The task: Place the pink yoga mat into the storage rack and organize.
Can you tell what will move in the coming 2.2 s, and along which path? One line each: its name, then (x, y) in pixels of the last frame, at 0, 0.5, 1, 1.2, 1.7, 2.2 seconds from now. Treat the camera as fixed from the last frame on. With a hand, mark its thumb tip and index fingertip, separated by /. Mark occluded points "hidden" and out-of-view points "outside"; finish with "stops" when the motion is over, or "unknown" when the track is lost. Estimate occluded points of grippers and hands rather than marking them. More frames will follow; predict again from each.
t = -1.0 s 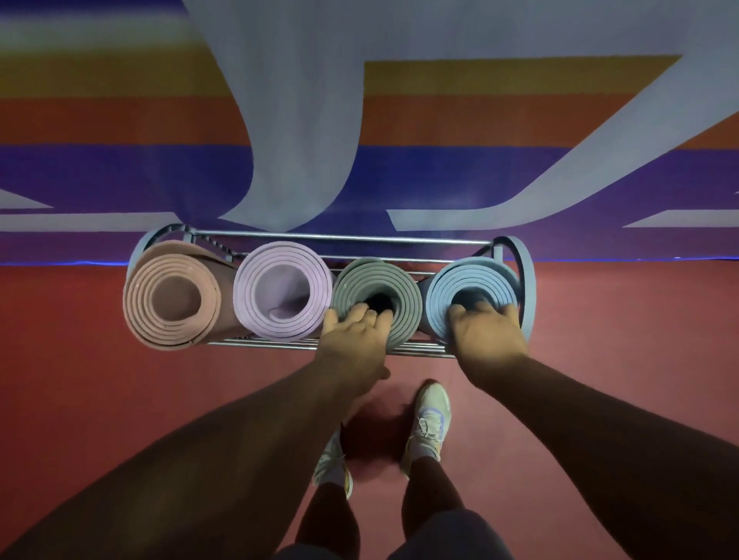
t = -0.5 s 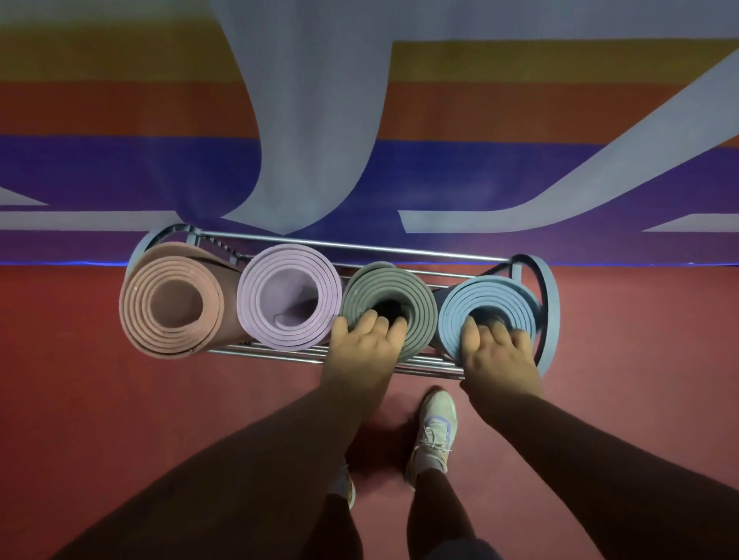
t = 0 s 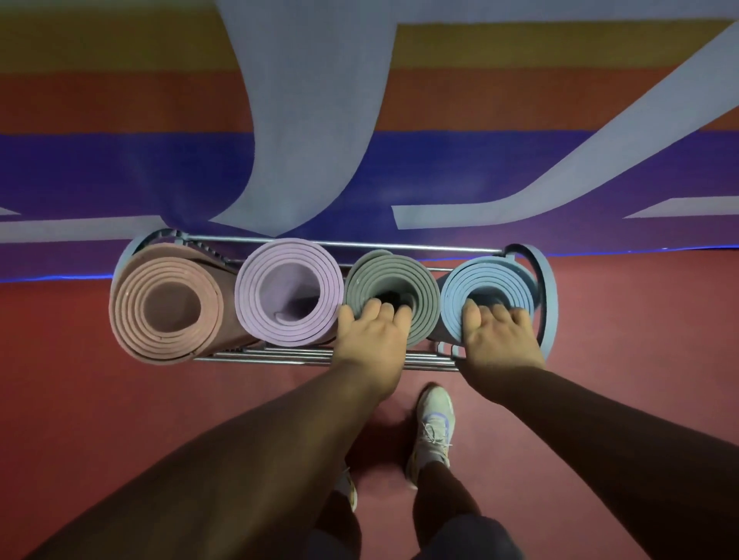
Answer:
rolled blue yoga mat: (487, 300) (488, 276) (490, 301) (489, 282) stops
rolled green yoga mat: (393, 298) (397, 283) (390, 302) (390, 289) (375, 286) (375, 286)
left hand: (383, 343)/(403, 304) (387, 319)/(404, 291) (386, 335)/(403, 302) (372, 337)/(388, 303) (298, 340)/(290, 311) (225, 333)/(211, 282)
right hand: (465, 347)/(471, 306) (481, 315)/(471, 293) (453, 349)/(470, 322) (408, 333)/(415, 294) (338, 333)/(315, 297) (300, 332)/(297, 312)

